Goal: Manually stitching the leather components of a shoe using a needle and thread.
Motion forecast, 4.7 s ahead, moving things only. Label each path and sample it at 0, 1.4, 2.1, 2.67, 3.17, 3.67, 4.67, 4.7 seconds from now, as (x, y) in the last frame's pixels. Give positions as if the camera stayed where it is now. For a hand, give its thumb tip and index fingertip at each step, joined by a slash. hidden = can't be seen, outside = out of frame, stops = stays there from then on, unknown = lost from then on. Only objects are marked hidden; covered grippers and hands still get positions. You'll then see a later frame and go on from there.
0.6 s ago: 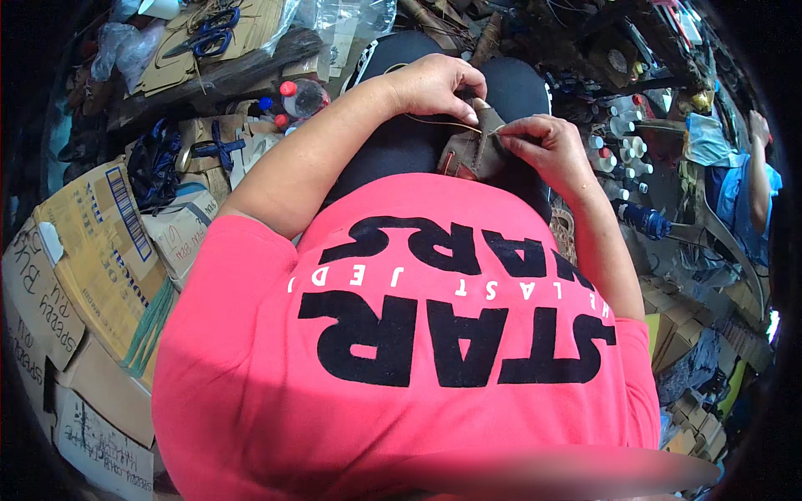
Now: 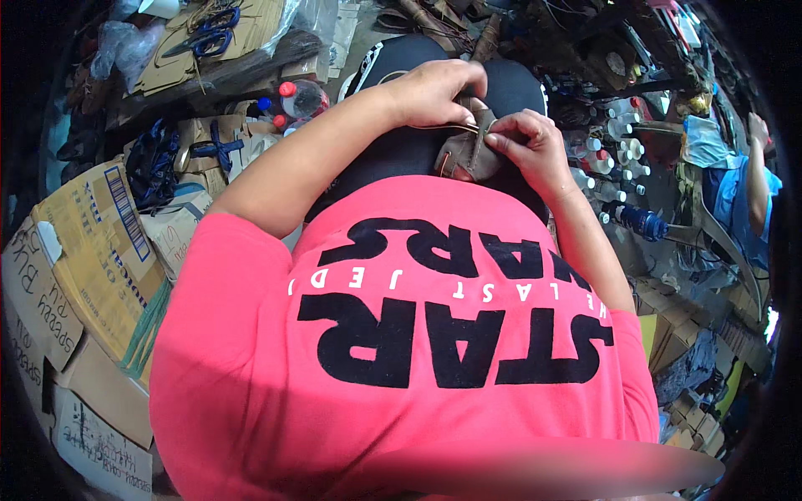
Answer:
metal sewing needle: (485, 133) (481, 130) (461, 122) (453, 121) (411, 81) (354, 37) hidden hidden
metal sewing needle: hidden (465, 127) (479, 125) (494, 128) (524, 113) (554, 99) (490, 123) (490, 123)
left hand: (469, 122)/(473, 103) (439, 126)/(459, 123) (450, 127)/(453, 119) (443, 118)/(440, 113) (414, 118)/(425, 117) (316, 17)/(330, 25) (462, 114)/(469, 96) (461, 114)/(468, 96)
right hand: (491, 140)/(496, 131) (500, 140)/(488, 128) (480, 138)/(482, 121) (502, 137)/(506, 133) (510, 141)/(506, 135) (597, 88)/(577, 88) (507, 135)/(504, 126) (507, 134)/(503, 124)

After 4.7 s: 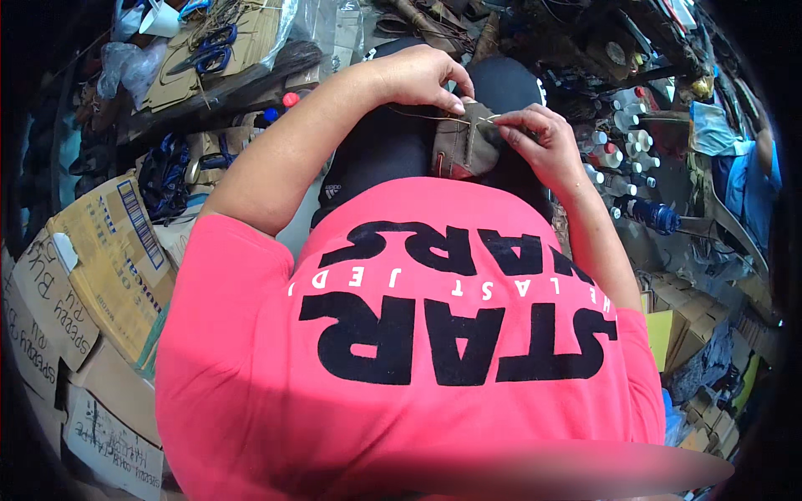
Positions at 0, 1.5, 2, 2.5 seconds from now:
left hand: (459, 114)/(466, 97) (437, 108)/(451, 100) (438, 112)/(449, 108) (427, 117)/(446, 112)
right hand: (506, 131)/(502, 122) (502, 133)/(487, 122) stops

